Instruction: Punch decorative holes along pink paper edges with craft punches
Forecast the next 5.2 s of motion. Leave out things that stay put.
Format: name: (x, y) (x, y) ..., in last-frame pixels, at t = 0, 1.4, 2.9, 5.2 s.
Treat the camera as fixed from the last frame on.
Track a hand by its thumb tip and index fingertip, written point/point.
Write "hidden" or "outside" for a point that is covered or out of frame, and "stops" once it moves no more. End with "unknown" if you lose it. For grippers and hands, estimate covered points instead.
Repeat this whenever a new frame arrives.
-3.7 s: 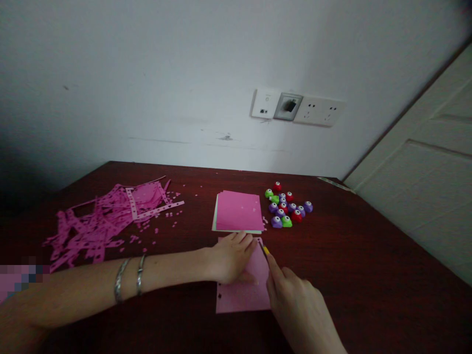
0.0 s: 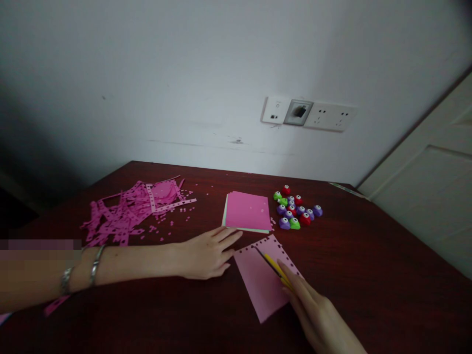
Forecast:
light pink paper sheet: (267, 276) (252, 268) stops
yellow utility knife: (277, 269) (285, 252) (274, 252) (322, 268)
left hand: (230, 269)/(240, 257) (258, 287)/(262, 247) (255, 280)/(266, 244) (278, 241)/(278, 236)
right hand: (292, 291)/(275, 263) (291, 261)/(278, 246) (289, 279)/(274, 255) (322, 286)/(322, 250)

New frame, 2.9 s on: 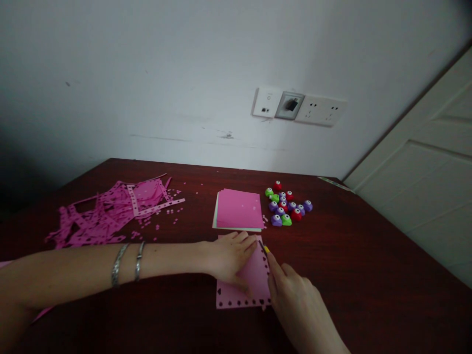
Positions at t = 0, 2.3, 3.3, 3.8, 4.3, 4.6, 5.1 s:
light pink paper sheet: (244, 273) (244, 273) (244, 273) (244, 273) (243, 271) (239, 268) (247, 259)
yellow utility knife: (268, 253) (326, 283) (140, 218) (136, 221) (145, 209) stops
left hand: (249, 285)/(259, 244) (272, 244)/(271, 238) (165, 204)/(146, 204) (163, 205)/(157, 197) (243, 234)/(236, 233) (258, 243)/(247, 240) (263, 230)/(254, 236)
right hand: (283, 281)/(267, 256) (319, 293)/(318, 254) (285, 257)/(275, 251) (265, 243)/(260, 238) (260, 240)/(261, 239) (256, 231)/(259, 235) (257, 219)/(260, 232)

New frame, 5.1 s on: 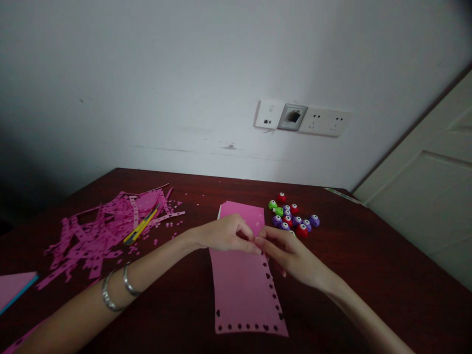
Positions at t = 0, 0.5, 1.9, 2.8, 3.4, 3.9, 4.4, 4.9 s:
light pink paper sheet: (245, 287) (247, 280) (246, 254) (242, 237) (253, 233) (263, 256) (254, 280) (264, 293)
punched pink paper strip: hidden hidden (271, 221) (275, 210) (272, 209) (268, 229) (262, 241) hidden
left hand: (263, 254)/(254, 259) (263, 248)/(258, 255) (247, 237)/(240, 239) (240, 220)/(239, 221) (232, 216)/(231, 214) (265, 231)/(263, 232) (270, 241)/(266, 244) (263, 240)/(258, 244)
right hand: (256, 240)/(260, 255) (259, 235)/(263, 251) (271, 222)/(278, 238) (278, 216)/(283, 232) (280, 216)/(278, 229) (270, 235)/(274, 253) (263, 245)/(264, 259) (263, 246)/(261, 257)

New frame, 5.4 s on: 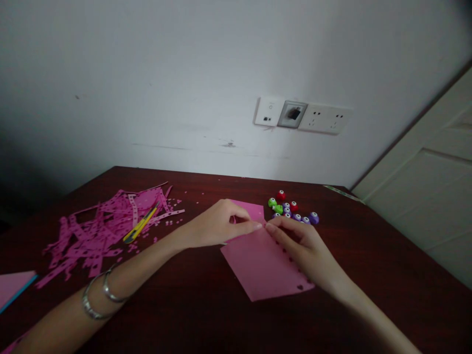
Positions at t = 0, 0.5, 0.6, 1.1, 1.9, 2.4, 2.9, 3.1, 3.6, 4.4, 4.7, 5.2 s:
light pink paper sheet: (262, 264) (260, 273) (257, 269) (253, 265) (259, 259) (254, 245) (275, 282) (276, 295) (267, 297) (261, 280) (274, 289) (272, 275)
punched pink paper strip: hidden hidden hidden hidden hidden (256, 201) (229, 244) (220, 262) (216, 275) (222, 268) (228, 272) (231, 258)
left hand: (261, 230)/(250, 237) (268, 244)/(262, 250) (270, 241)/(263, 249) (269, 238)/(260, 248) (265, 235)/(259, 246) (256, 209)/(254, 216) (260, 229)/(254, 228) (271, 239)/(261, 247) (273, 249)/(259, 255) (274, 248)/(250, 254) (275, 245)/(252, 256) (261, 252)/(245, 255)
right hand: (268, 225)/(265, 239) (264, 233)/(265, 249) (266, 231)/(267, 247) (267, 230)/(267, 244) (267, 228)/(264, 242) (273, 230)/(272, 229) (267, 239)/(266, 250) (262, 247)/(261, 260) (263, 272)/(265, 279) (259, 271)/(260, 271) (262, 277)/(265, 280) (264, 263)/(258, 253)

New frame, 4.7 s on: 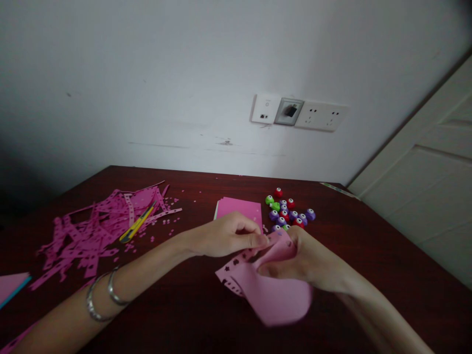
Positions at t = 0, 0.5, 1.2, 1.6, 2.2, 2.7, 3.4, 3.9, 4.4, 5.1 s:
light pink paper sheet: (271, 286) (270, 273) (274, 273) (283, 285) (281, 276) (264, 278) (248, 260) (253, 265) (251, 263) (250, 248)
punched pink paper strip: (226, 270) (228, 257) (232, 259) (233, 256) (254, 228) (257, 238) (261, 225) hidden hidden (263, 221)
left hand: (272, 243)/(249, 254) (258, 250)/(242, 253) (244, 252)/(239, 253) (243, 254)/(238, 255) (247, 231)/(239, 228) (264, 234)/(260, 237) (261, 231)/(256, 236) (264, 246)/(258, 250) (265, 236)/(261, 245) (255, 217)/(254, 221)
right hand: (259, 275)/(262, 278) (262, 260)/(255, 250) (266, 258)/(263, 256) (270, 262)/(267, 258) (269, 254)/(266, 250) (258, 251)/(256, 248) (260, 231)/(257, 233) (262, 229)/(263, 246) (264, 226)/(263, 242) (268, 226)/(269, 241)

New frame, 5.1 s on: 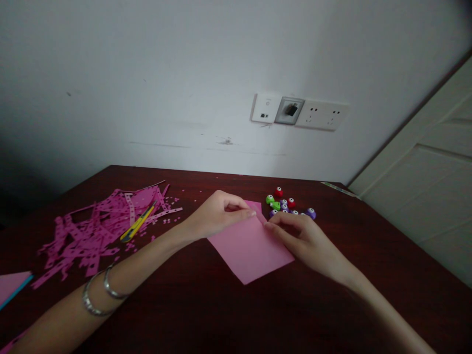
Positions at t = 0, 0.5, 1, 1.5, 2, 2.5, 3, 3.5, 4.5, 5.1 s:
light pink paper sheet: (249, 246) (254, 236) (250, 225) (243, 214) (226, 170) (143, 102) (173, 129) (244, 206) (239, 230) (239, 230)
punched pink paper strip: (263, 219) (280, 204) (279, 212) (289, 204) (266, 205) (129, 161) (123, 209) hidden hidden hidden
left hand: (255, 215)/(254, 219) (240, 228)/(240, 229) (235, 220)/(237, 220) (229, 210)/(233, 210) (207, 168)/(210, 178) (101, 101)/(115, 123) (141, 126)/(146, 141) (230, 201)/(227, 210) (236, 197)/(225, 200) (233, 204)/(224, 202)
right hand: (268, 224)/(269, 239) (281, 206)/(280, 217) (278, 210)/(280, 221) (291, 197)/(289, 207) (273, 211)/(269, 212) (127, 155)/(124, 152) (119, 212)/(121, 213) unknown

